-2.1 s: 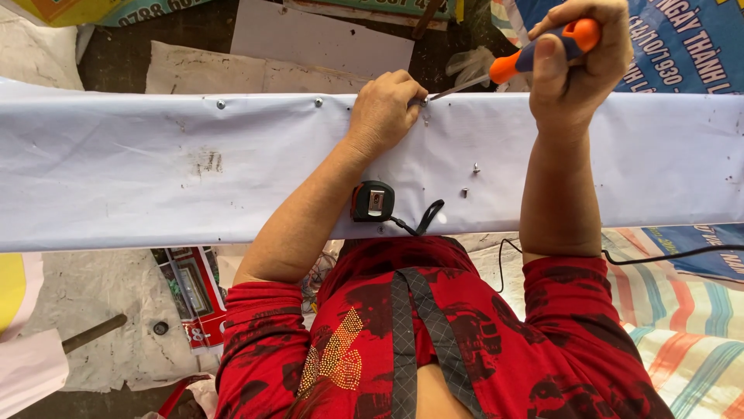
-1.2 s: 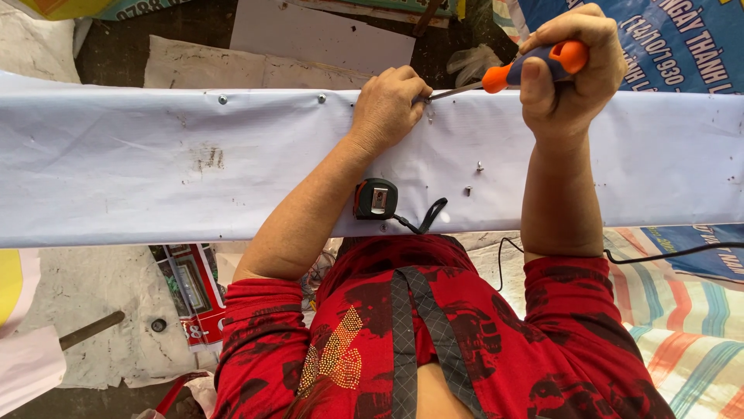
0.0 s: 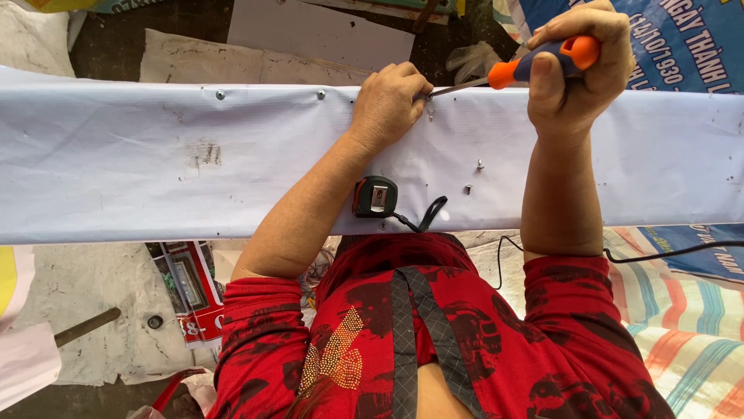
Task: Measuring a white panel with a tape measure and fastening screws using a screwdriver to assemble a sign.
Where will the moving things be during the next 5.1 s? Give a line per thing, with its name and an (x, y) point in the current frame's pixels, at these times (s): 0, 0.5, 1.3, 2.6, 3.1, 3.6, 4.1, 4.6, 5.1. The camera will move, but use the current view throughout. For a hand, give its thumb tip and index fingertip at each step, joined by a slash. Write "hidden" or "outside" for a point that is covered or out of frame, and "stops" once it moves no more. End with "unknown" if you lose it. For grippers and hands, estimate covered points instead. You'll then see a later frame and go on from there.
orange and blue screwdriver: (514, 71) (514, 71) (460, 78) (500, 52) (500, 52) (505, 40) (502, 38) (506, 38) (507, 68)
right hand: (544, 60)/(562, 32) (544, 58)/(561, 30) (430, 90)/(449, 18) (520, 32)/outside (536, 49)/outside (530, 10)/outside outside/(531, 6) (544, 19)/outside (474, 40)/(525, 44)

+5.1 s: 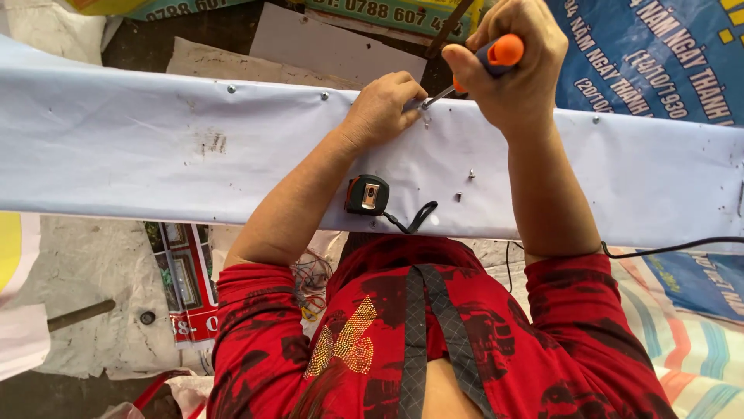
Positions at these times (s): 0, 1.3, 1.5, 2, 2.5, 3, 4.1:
orange and blue screwdriver: (474, 72) (357, 48) (379, 54) (377, 55) (375, 59) (362, 64) (383, 52)
left hand: (416, 114)/(420, 100) (296, 91)/(307, 69) (294, 85)/(296, 71) (298, 88)/(297, 74) (297, 90)/(297, 75) (296, 88)/(294, 74) (291, 97)/(293, 74)
right hand: (444, 45)/(489, 51) (383, 29)/(388, 30) (408, 38)/(411, 39) (409, 42)/(411, 41) (407, 50)/(412, 49) (376, 56)/(388, 54) (392, 8)/outside

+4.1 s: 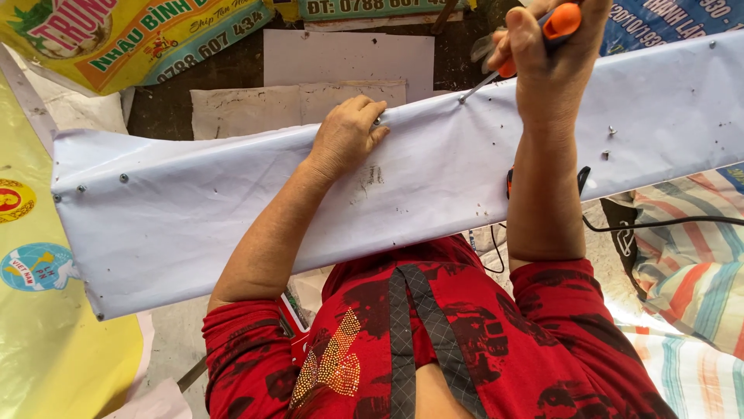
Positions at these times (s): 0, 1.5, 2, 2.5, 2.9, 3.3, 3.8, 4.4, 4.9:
orange and blue screwdriver: (516, 61) (439, 94) (455, 101) (435, 97) (434, 94) (439, 97) (433, 88) (443, 96) (453, 82)
left hand: (385, 128)/(383, 105) (385, 142)/(381, 106) (389, 143)/(374, 103) (388, 144)/(372, 103) (387, 143)/(373, 101) (396, 148)/(392, 111) stops
right hand: (518, 12)/outside (485, 77)/(476, 53) (512, 96)/(500, 65) (497, 107)/(458, 57) (464, 91)/(468, 52) (477, 96)/(485, 52) (455, 75)/(465, 36) (448, 58)/(481, 57) (479, 87)/(491, 2)

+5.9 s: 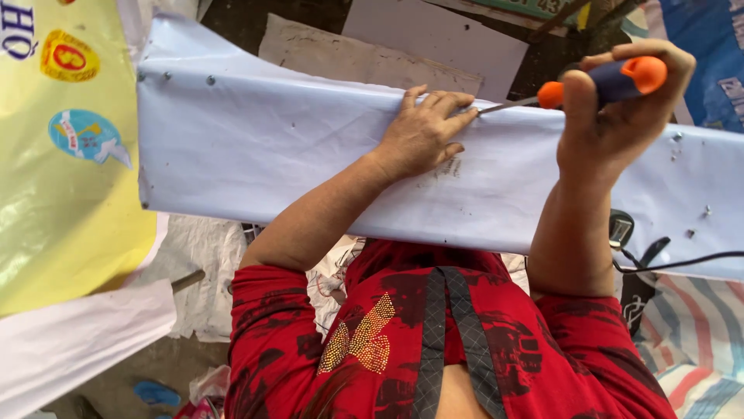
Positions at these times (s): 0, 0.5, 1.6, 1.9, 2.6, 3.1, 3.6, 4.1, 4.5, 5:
orange and blue screwdriver: (565, 92) (536, 121) (97, 94) (84, 90) (90, 92) (89, 91) (91, 92) (69, 91) (25, 70) outside
left hand: (459, 148)/(474, 111) (423, 152)/(432, 97) (200, 119)/(193, 107) (192, 116)/(184, 107) (194, 115)/(184, 105) (194, 116)/(182, 107) (195, 115)/(183, 108) (193, 113)/(179, 106) (188, 117)/(176, 110) (182, 115)/(173, 106)
right hand: (580, 68)/(627, 57) (553, 98)/(564, 88) (97, 88)/(89, 55) (83, 84)/(84, 51) (87, 87)/(94, 52) (84, 90)/(96, 49) (87, 89)/(96, 48) (96, 96)/(47, 35) (51, 54)/outside outside

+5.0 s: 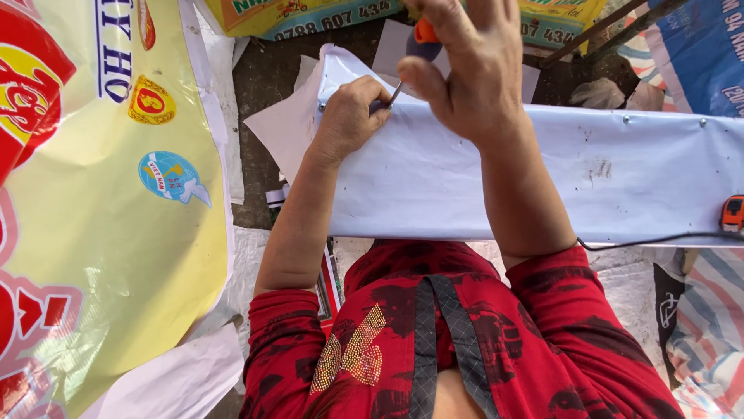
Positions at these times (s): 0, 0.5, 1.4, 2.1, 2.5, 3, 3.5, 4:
orange and blue screwdriver: (416, 54) (425, 67) (395, 66) (360, 63) (365, 58) (369, 60) (358, 75) (345, 83)
left hand: (387, 116)/(385, 107) (387, 117)/(387, 108) (343, 120)/(339, 97) stops
right hand: (394, 69)/outside (382, 54)/(426, 8) (376, 44)/(406, 29) (357, 49)/(376, 28) (374, 25)/(382, 2) (378, 24)/(379, 24) (395, 77)/(345, 42) (335, 88)/(332, 49)

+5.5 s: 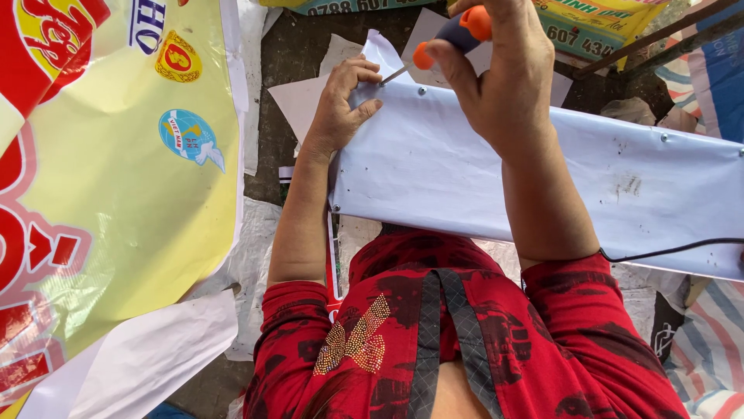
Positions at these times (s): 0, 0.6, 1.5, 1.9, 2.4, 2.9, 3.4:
right hand: (420, 41)/outside (410, 45)/outside (417, 7)/outside (422, 7)/outside (412, 48)/(413, 5) (415, 28)/outside (416, 21)/outside

